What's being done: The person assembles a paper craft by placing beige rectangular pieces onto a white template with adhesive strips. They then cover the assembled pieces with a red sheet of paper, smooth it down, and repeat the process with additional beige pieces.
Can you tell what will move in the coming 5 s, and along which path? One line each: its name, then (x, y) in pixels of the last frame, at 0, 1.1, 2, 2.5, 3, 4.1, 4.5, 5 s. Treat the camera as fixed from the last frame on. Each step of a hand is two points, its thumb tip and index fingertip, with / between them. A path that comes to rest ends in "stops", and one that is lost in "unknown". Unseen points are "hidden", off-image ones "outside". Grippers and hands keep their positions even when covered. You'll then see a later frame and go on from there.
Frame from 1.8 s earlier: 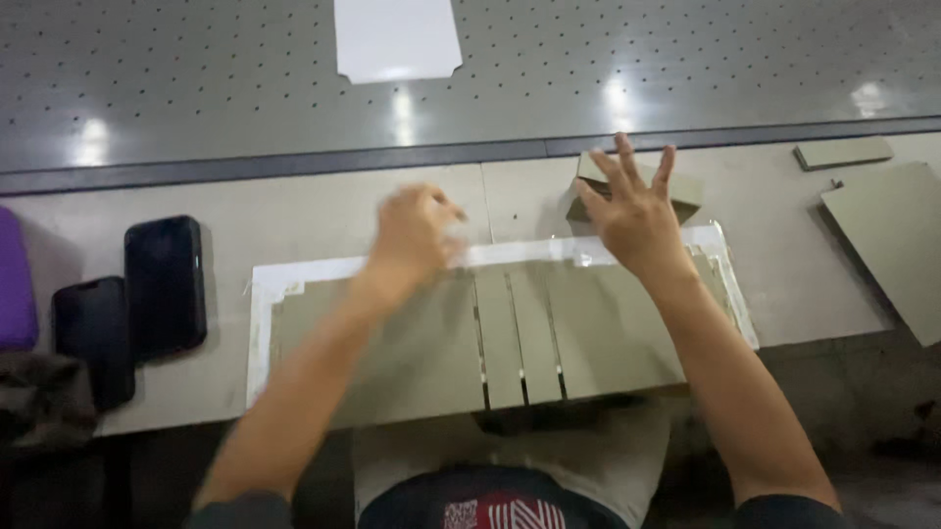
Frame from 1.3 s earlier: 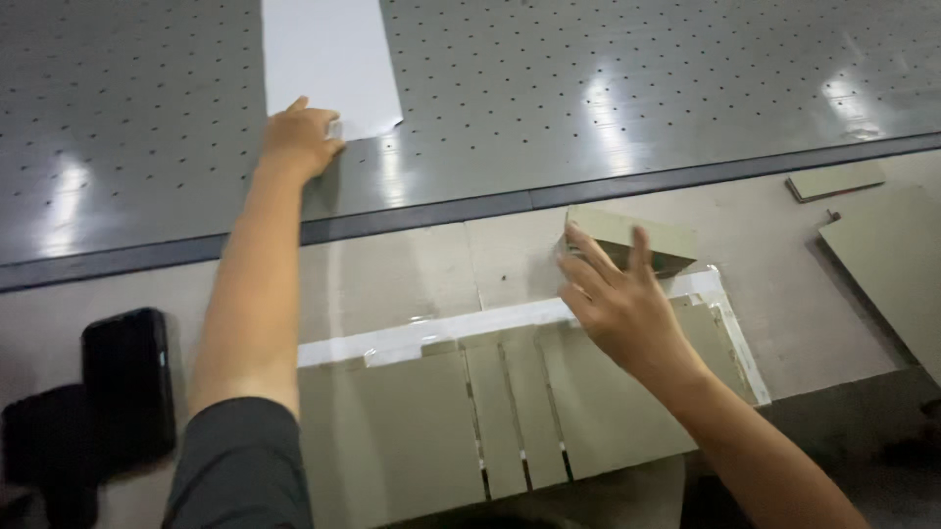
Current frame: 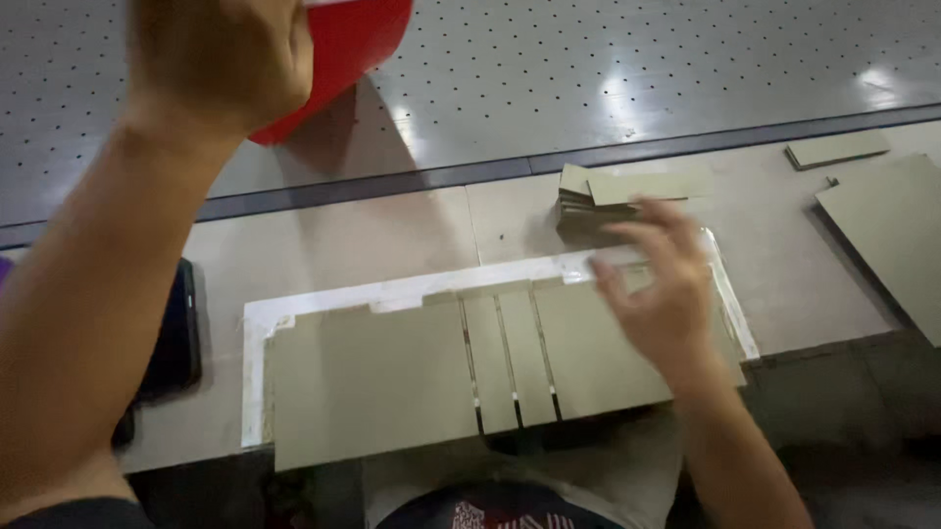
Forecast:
red paper sheet with white back: hidden (335, 151) (465, 316) (501, 362) (498, 348) (502, 357) (517, 356) (520, 357)
right hand: (593, 267)/(610, 238) (717, 97)/(751, 77) (900, 239)/(903, 226) (734, 300)/(707, 276) (718, 292)/(696, 269) (735, 293)/(719, 277) (732, 283)/(717, 286) (732, 288)/(720, 271)

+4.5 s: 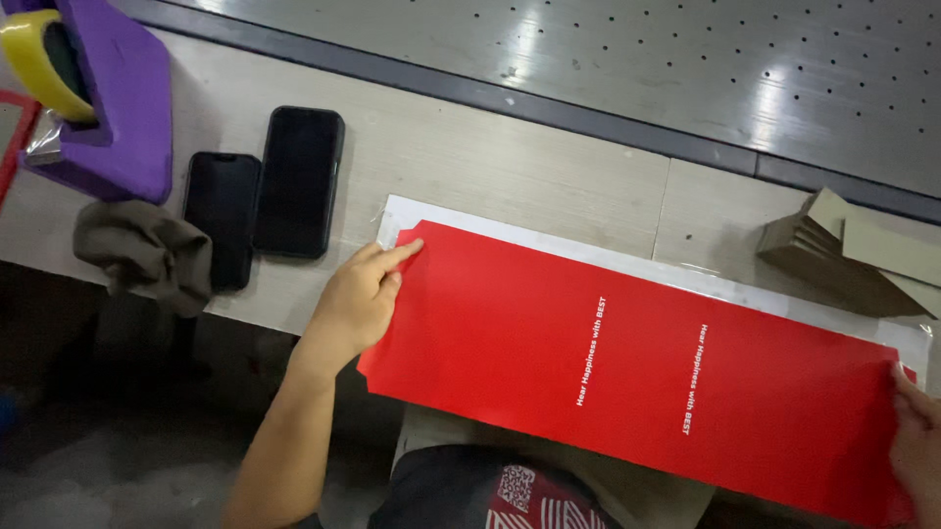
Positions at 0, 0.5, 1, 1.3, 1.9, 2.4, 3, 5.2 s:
left hand: (391, 279)/(417, 248) (398, 287)/(418, 253) (404, 289)/(415, 251) (542, 343)/(561, 298) (596, 379)/(587, 305) (592, 377)/(569, 292) (574, 346)/(567, 285) outside
right hand: (904, 393)/(876, 385) (901, 398)/(893, 372) outside (666, 385)/(712, 344) (657, 375)/(715, 333) (830, 380)/(889, 357) (683, 350)/(717, 312) unknown

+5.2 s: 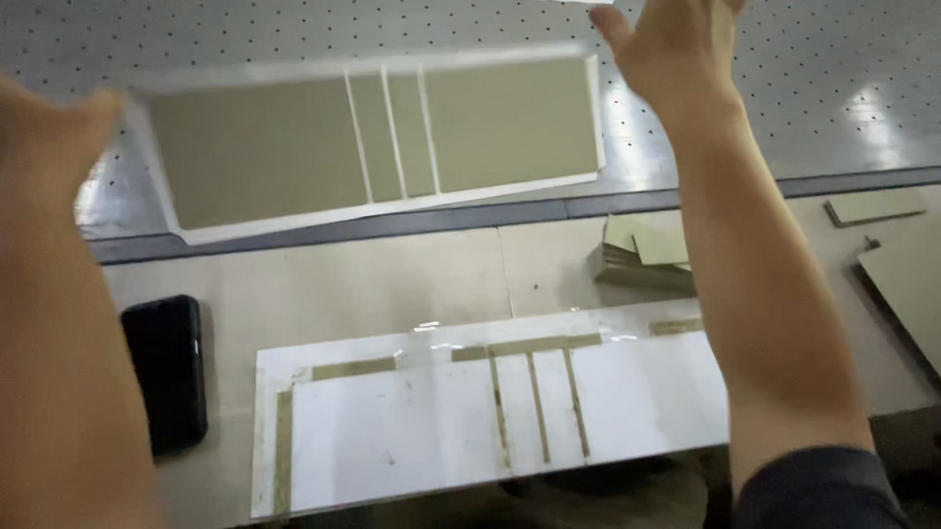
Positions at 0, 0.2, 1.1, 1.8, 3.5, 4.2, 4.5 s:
large beige cardboard panel: (907, 301) hidden hidden (698, 428) (666, 410) stops
large beige cardboard panel: hidden hidden outside outside outside (622, 483) outside
left hand: (114, 99)/(21, 90) (155, 220)/(73, 165) (367, 473)/(360, 441) (566, 504)/(591, 491) (586, 446)/(603, 425) outside outside

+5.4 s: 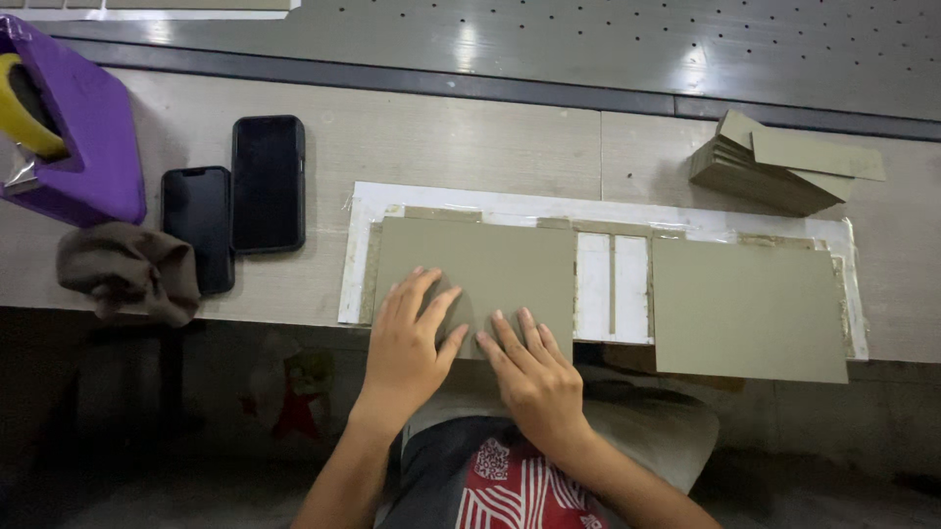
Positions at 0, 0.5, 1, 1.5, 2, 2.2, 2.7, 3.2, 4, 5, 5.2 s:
narrow beige cardboard strip: (818, 154) (827, 160) (731, 225) (622, 294) (617, 288) (620, 287) (629, 299) stops
narrow beige cardboard strip: hidden hidden (781, 153) (781, 153) (781, 153) (781, 153) (791, 158) (614, 298) (596, 293) (592, 291) (591, 300)
left hand: (463, 333)/(458, 300) (431, 317)/(432, 283) (466, 342)/(475, 321) (631, 351)/(637, 316) (622, 333)/(629, 294) (623, 333)/(629, 293) (641, 328)/(633, 290) (577, 327)/(580, 286) (587, 311)/(592, 286) (581, 313)/(585, 281) (578, 319)/(586, 275)
right hand: (504, 358)/(481, 345) (734, 185)/(764, 151) (735, 302)/(757, 315) (631, 385)/(627, 386) (630, 382)/(621, 371) (651, 369)/(646, 347) (819, 209)/(814, 192) (605, 364)/(608, 362) (594, 359)/(582, 341) (642, 331)/(620, 299) (644, 317)/(633, 293)

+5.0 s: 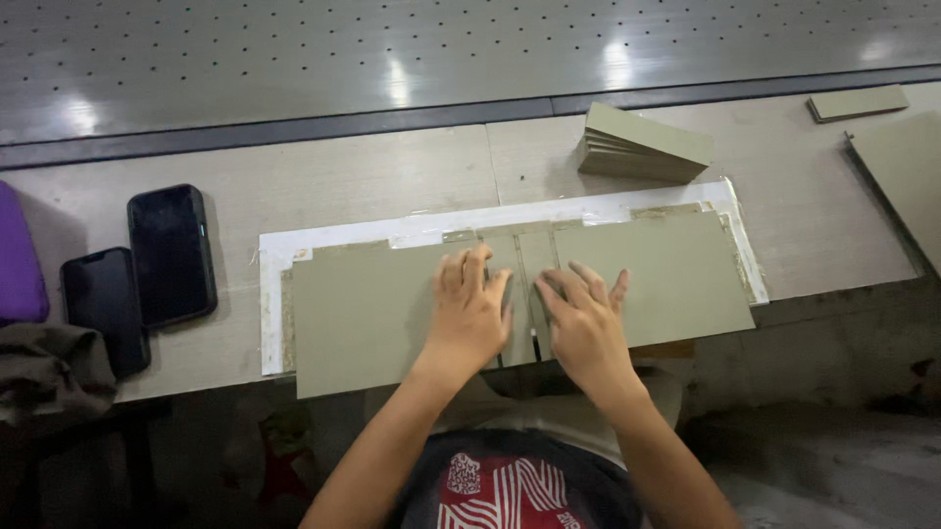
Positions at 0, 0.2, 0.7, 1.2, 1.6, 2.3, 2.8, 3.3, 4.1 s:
left hand: (507, 316)/(504, 285) (506, 322)/(504, 279) (423, 334)/(393, 293) (421, 334)/(391, 294) (427, 337)/(393, 295) stops
right hand: (564, 321)/(539, 296) (564, 308)/(548, 287) (613, 284)/(618, 268) stops

